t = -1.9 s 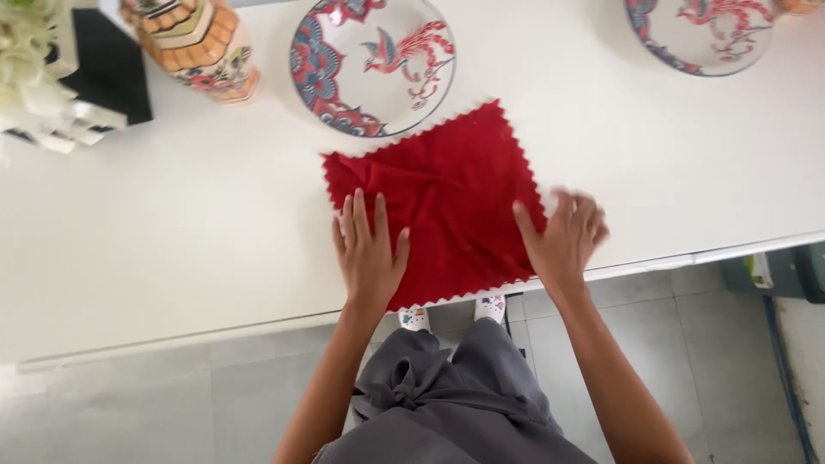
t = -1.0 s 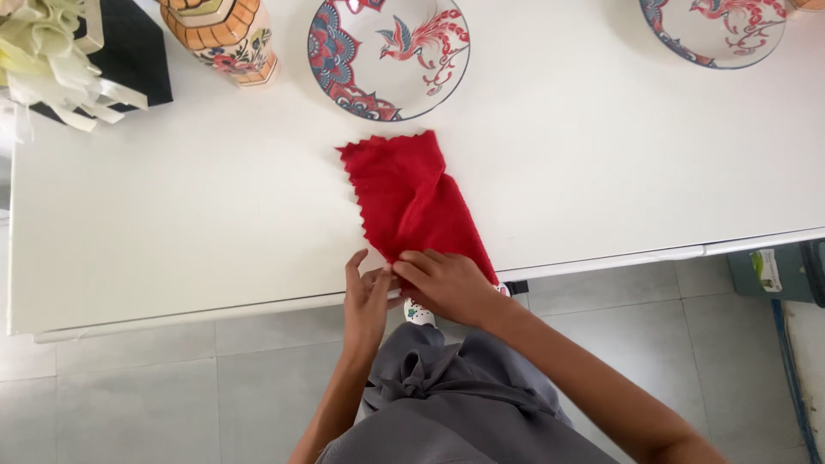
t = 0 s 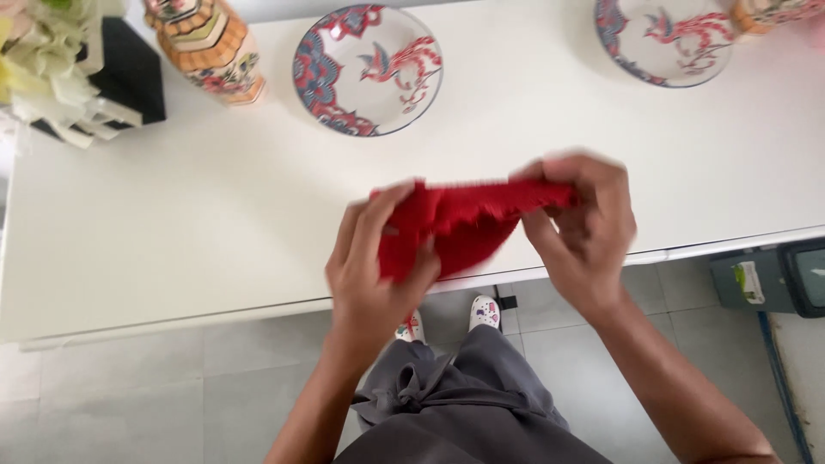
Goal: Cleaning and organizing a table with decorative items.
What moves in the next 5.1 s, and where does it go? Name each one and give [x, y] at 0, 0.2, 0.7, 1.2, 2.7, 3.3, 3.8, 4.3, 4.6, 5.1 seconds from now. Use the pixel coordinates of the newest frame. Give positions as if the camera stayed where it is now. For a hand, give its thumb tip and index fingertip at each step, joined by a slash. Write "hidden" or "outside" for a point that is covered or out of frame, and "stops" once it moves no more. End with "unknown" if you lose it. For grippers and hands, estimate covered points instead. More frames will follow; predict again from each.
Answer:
red cloth with zigzag edges: [458, 222] [487, 223] [491, 205] [488, 192] [342, 229] [427, 166] [525, 143] [334, 258] [537, 136] [336, 236]
left hand: [424, 242]/[409, 188] [451, 174]/[457, 140] [453, 262]/[465, 248] [453, 181]/[429, 151] [272, 224]/[251, 203] [264, 232]/[244, 213] [260, 233]/[246, 215] [269, 236]/[256, 218] stops
right hand: [533, 197]/[549, 168] [566, 160]/[563, 129] [557, 271]/[548, 254] [525, 182]/[546, 146] [348, 253]/[331, 219] [400, 181]/[407, 148] [505, 164]/[510, 131] [338, 292]/[311, 264] [517, 155]/[526, 123] [333, 274]/[312, 237]

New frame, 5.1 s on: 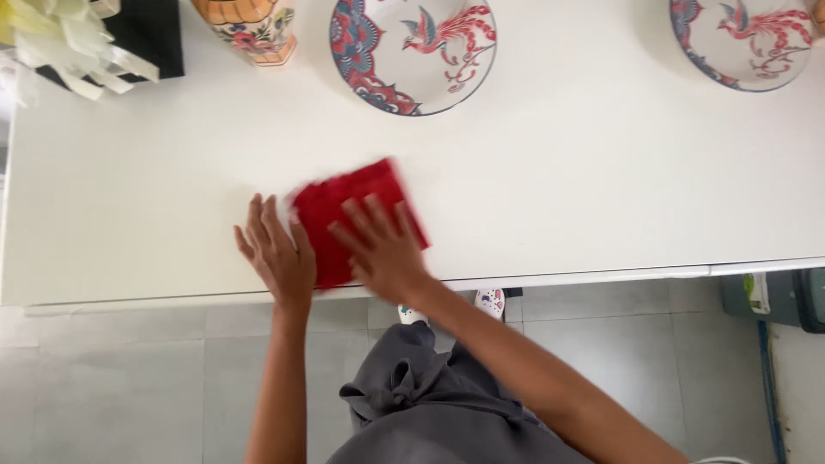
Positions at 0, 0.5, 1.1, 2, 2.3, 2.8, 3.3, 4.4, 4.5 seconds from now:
red cloth with zigzag edges: [358, 223] [610, 163] [455, 208] [579, 158] [528, 190] [517, 198] [511, 191] [596, 154] [513, 151]
left hand: [289, 217]/[273, 199] [288, 214]/[272, 196] [279, 217]/[272, 202] [387, 211]/[377, 194] [381, 210]/[373, 190] stops
right hand: [352, 263]/[333, 223] [582, 182]/[598, 148] [447, 235]/[437, 209] [555, 174]/[565, 143] [489, 247]/[484, 232] [477, 231]/[470, 222] [494, 185]/[509, 148] [561, 135]/[601, 117] [472, 154]/[494, 122]

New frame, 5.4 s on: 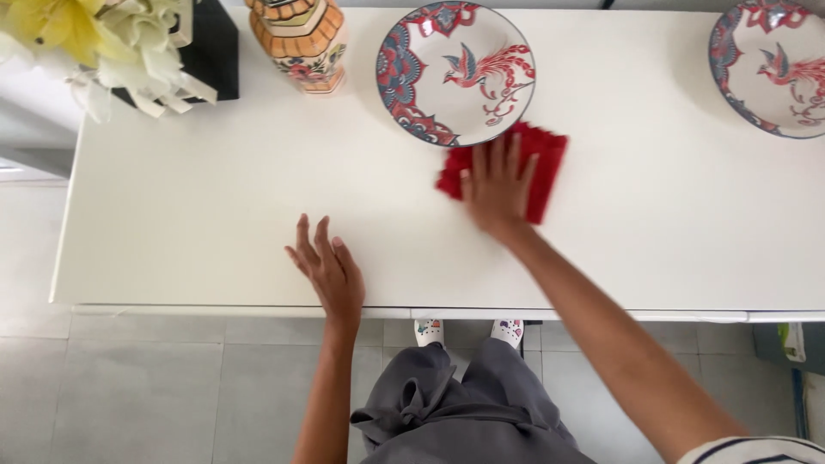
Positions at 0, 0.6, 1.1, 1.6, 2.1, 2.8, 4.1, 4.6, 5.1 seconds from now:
red cloth with zigzag edges: [505, 171] [395, 238] [621, 180] [559, 259] [417, 258] [598, 235] [587, 256] [587, 256] [559, 226]
phoenix-patterned plate: [455, 73] [455, 73] [455, 73] [455, 73] [455, 73] [451, 85] [585, 150] [589, 173] [654, 202]
left hand: [335, 240]/[327, 219] [338, 239]/[332, 218] [350, 233]/[343, 217] [354, 231]/[349, 216] [356, 230]/[353, 215] [420, 134]/[406, 126] [521, 184]/[513, 164] [524, 207]/[509, 178] [570, 201]/[574, 181]
right hand: [467, 174]/[485, 139] [373, 271]/[363, 231] [582, 174]/[605, 143] [531, 293]/[519, 256] [382, 307]/[373, 258] [551, 246]/[570, 207] [634, 197]/[637, 183] [636, 219]/[640, 205] [693, 260]/[696, 249]

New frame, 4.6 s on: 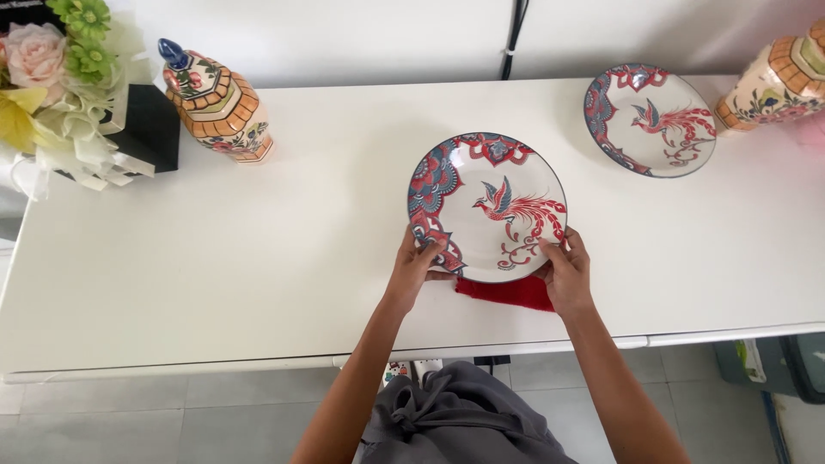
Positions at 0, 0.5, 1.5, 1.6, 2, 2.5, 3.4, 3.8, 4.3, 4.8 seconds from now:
red cloth with zigzag edges: [509, 289] [476, 256] [417, 254] stops
phoenix-patterned plate: [487, 206] [557, 224] [563, 222] [563, 221] [569, 217] [568, 214] [566, 217] [566, 216] [564, 216] [557, 215]
left hand: [442, 242]/[429, 217] [482, 232]/[487, 213] [457, 248]/[447, 222] [490, 236]/[475, 220] [507, 235]/[492, 213] [506, 235]/[490, 210] [506, 235]/[491, 214] [506, 233]/[492, 214] [506, 234]/[490, 213] [501, 233]/[484, 211]
right hand: [544, 241]/[549, 227] [602, 271]/[605, 261] [601, 271]/[609, 262] [601, 270]/[609, 260] [602, 267]/[610, 258] [602, 264]/[610, 254] [603, 264]/[609, 257] [602, 263]/[608, 254] [603, 264]/[604, 254] [594, 262]/[595, 255]

